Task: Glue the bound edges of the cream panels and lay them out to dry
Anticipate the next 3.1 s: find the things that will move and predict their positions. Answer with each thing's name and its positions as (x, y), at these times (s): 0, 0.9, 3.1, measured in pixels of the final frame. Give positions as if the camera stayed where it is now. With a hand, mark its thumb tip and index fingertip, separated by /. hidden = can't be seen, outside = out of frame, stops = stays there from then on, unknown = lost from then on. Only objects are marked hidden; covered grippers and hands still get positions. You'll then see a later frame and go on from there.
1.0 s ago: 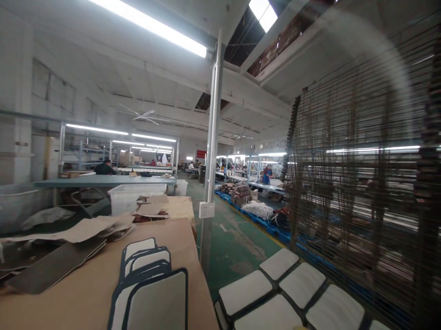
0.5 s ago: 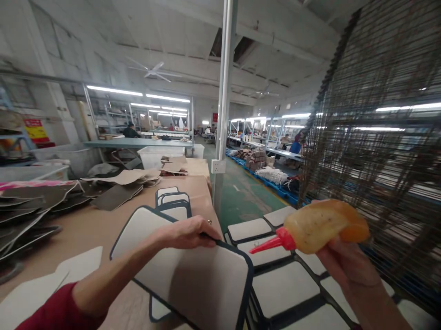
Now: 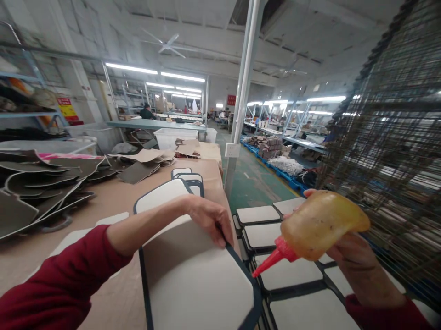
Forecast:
cream panel with dark bound edge: (192, 270) (181, 278) (166, 254)
amber glue bottle with red nozzle: (318, 227) (294, 233) (307, 232)
left hand: (226, 264)/(228, 262) (209, 277)/(219, 276) (200, 228)/(202, 234)
right hand: (326, 234)/(311, 196) (303, 230)/(285, 196) (308, 236)/(314, 209)

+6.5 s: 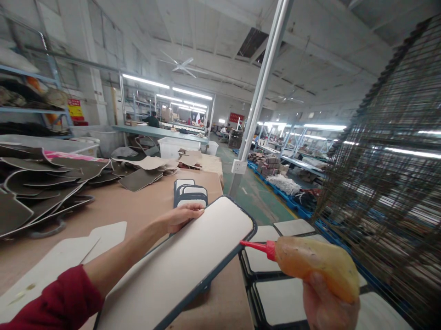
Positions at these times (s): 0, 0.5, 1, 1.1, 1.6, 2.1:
cream panel with dark bound edge: (179, 262) (175, 266) (177, 266) (178, 266) (187, 264) (198, 260)
amber glue bottle with red nozzle: (311, 261) (298, 258) (291, 256) (290, 256) (289, 260) (297, 269)
left hand: (210, 213)/(205, 214) (205, 214)/(199, 217) (204, 213)/(200, 215) (205, 213)/(200, 215) (211, 211)/(203, 213) (219, 205)/(209, 208)
right hand: (309, 264)/(327, 251) (297, 259)/(314, 246) (289, 257)/(307, 241) (288, 257)/(305, 243) (287, 262)/(302, 245) (295, 275)/(312, 251)

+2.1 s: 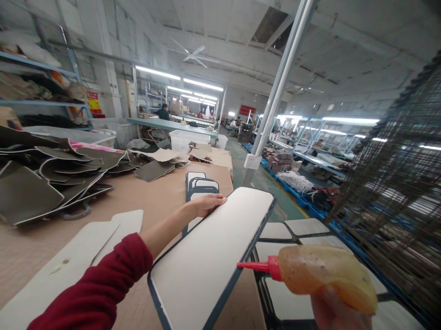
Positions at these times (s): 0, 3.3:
cream panel with dark bound edge: (214, 254) (238, 216)
amber glue bottle with red nozzle: (320, 273) (330, 285)
left hand: (235, 201)/(224, 203) (225, 182)/(220, 183)
right hand: (319, 280)/(338, 256) (348, 288)/(338, 276)

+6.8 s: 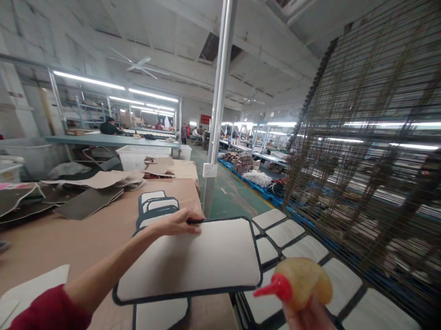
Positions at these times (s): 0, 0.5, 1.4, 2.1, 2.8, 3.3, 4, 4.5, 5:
cream panel with dark bound edge: (196, 259) (178, 293) (179, 293) (176, 288) (171, 273) (173, 265) (181, 273) (180, 275) (180, 277)
amber glue bottle with red nozzle: hidden (318, 247) (324, 268) (328, 283) (328, 284) (324, 283) (319, 281) (304, 274) (294, 274)
left hand: (203, 237)/(200, 236) (189, 255)/(191, 255) (191, 249)/(196, 253) (187, 246)/(195, 251) (184, 242)/(194, 244) (185, 237)/(195, 237) (191, 239)/(201, 238) (189, 240)/(198, 241) (186, 239)/(195, 240)

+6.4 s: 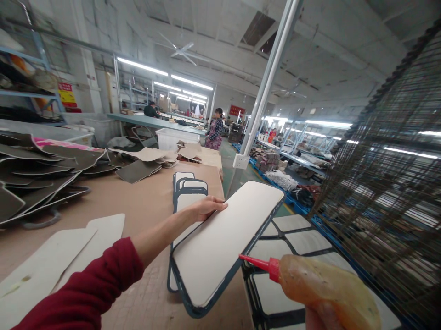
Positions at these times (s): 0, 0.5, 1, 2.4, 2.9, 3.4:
amber glue bottle with red nozzle: hidden (320, 295) (330, 257) (304, 249) (296, 246) (285, 233)
left hand: (233, 208)/(231, 211) (238, 204)/(233, 205) (238, 206)/(232, 207) (233, 214)/(240, 210) (230, 212)/(238, 208) (233, 215)/(241, 212)

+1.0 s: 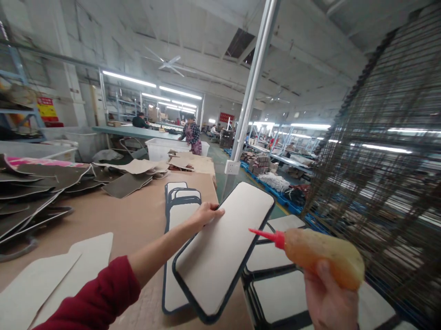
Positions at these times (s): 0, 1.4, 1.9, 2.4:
amber glue bottle with red nozzle: (319, 255) (296, 250) (288, 247) (277, 235)
left hand: (230, 213)/(225, 214) (226, 222)/(233, 217) (223, 220)/(231, 215) (226, 223)/(234, 219)
right hand: (315, 257)/(328, 243) (294, 253)/(313, 247) (284, 250)/(301, 244) (273, 238)/(293, 233)

